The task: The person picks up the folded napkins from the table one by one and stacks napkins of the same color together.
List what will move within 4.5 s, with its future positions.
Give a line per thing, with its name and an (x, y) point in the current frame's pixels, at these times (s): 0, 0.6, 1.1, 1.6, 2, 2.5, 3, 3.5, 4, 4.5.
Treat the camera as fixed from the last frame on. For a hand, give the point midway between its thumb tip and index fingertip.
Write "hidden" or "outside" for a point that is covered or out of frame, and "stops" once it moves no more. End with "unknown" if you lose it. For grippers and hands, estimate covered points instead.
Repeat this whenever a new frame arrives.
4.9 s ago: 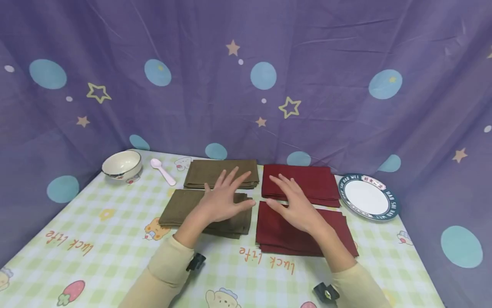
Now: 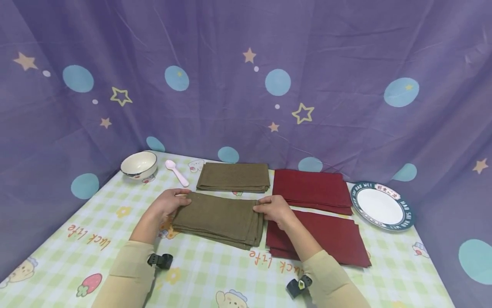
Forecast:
folded olive-brown napkin: (219, 219) (221, 216) (224, 205) (227, 196) (229, 192) (230, 186) (231, 183) (232, 179) stops
left hand: (185, 197) (187, 192) (191, 184) (193, 177) (196, 174) (196, 170) (197, 168) (198, 166) (198, 165) (194, 166)
right hand: (250, 207) (252, 201) (255, 192) (257, 184) (258, 180) (257, 175) (258, 172) (257, 168) (259, 167) (268, 163)

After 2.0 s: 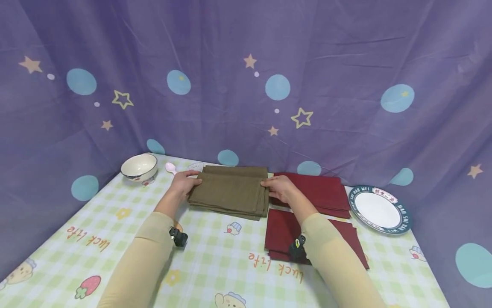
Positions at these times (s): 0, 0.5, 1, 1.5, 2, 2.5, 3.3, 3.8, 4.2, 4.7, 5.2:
folded olive-brown napkin: (229, 194) (230, 188) (231, 185) (232, 181) stops
left hand: (195, 177) (196, 173) (197, 170) (198, 168) (198, 168) (194, 168) (193, 164) (207, 172) (222, 181) (239, 194) (248, 202)
right hand: (257, 182) (257, 178) (257, 175) (257, 171) (259, 170) (267, 166) (282, 172) (299, 181) (309, 190) (321, 201) (337, 213)

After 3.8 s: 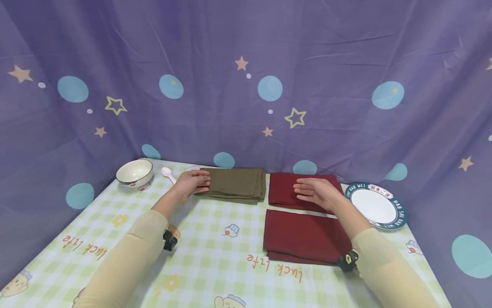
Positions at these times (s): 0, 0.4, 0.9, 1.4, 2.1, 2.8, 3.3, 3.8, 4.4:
left hand: (203, 175) (218, 184) (235, 196) (245, 203) (249, 207) (258, 209) (262, 212) (266, 212) (269, 214)
right hand: (295, 181) (305, 189) (318, 200) (334, 211) (353, 219) (350, 222) (341, 225) stops

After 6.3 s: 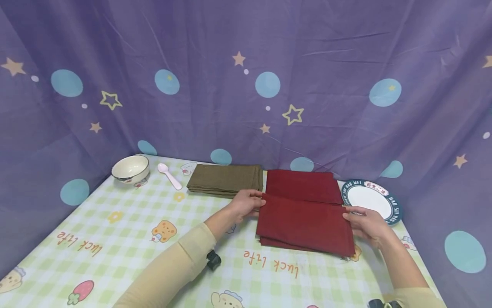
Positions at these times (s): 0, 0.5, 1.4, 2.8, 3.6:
folded dark red napkin: (305, 225) (306, 219) (304, 207) (303, 194) (302, 190)
left hand: (260, 198) (261, 193) (261, 184) (261, 175) (261, 171)
right hand: (334, 213) (335, 209) (334, 197) (328, 183) (327, 180)

